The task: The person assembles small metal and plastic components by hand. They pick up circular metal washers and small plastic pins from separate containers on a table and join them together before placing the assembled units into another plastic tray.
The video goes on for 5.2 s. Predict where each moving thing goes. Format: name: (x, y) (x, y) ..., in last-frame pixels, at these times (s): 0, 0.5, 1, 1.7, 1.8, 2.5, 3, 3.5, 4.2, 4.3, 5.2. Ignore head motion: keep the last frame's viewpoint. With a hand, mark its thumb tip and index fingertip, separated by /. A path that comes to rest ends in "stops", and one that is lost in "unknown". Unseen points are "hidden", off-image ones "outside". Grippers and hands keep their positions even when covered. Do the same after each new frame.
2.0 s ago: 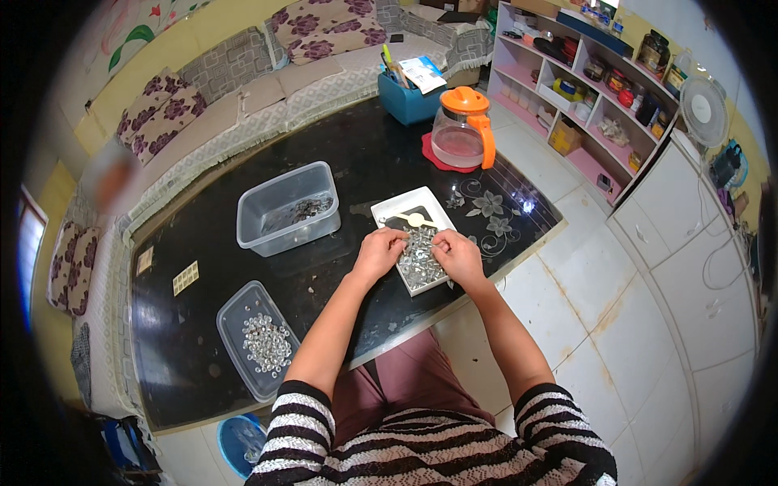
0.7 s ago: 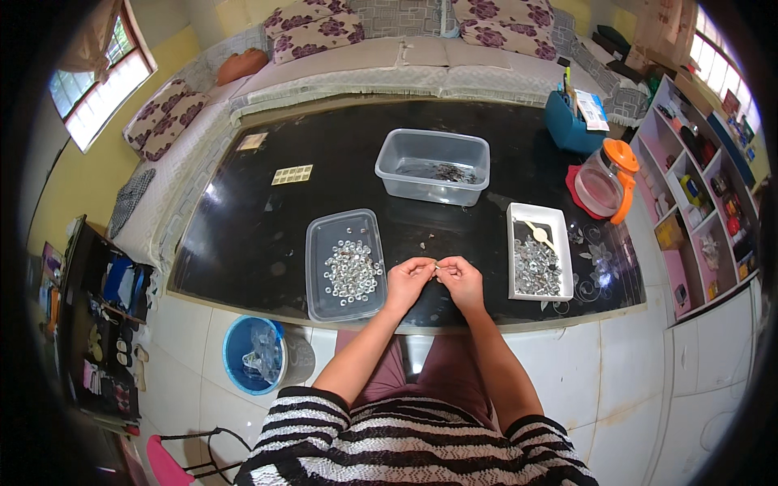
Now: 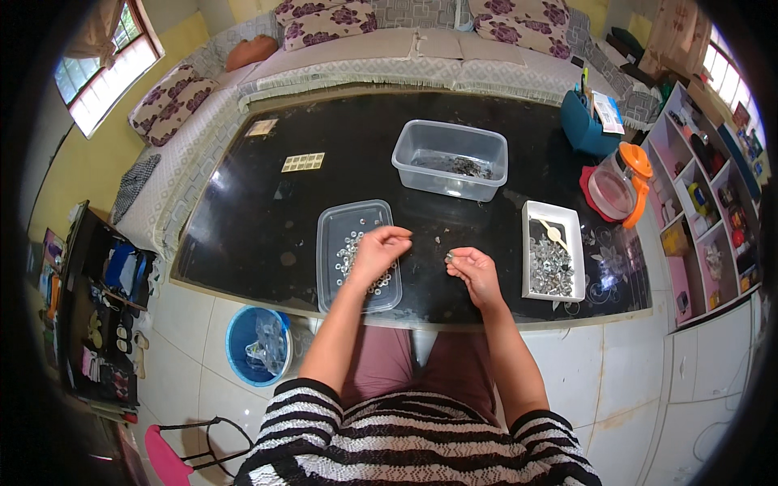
small round metal nut: hidden hidden (415, 249) (451, 269) stops
left hand: (409, 245)/(409, 237) (391, 258)/(390, 250) (413, 255)/(412, 249) (448, 272)/(449, 264) stops

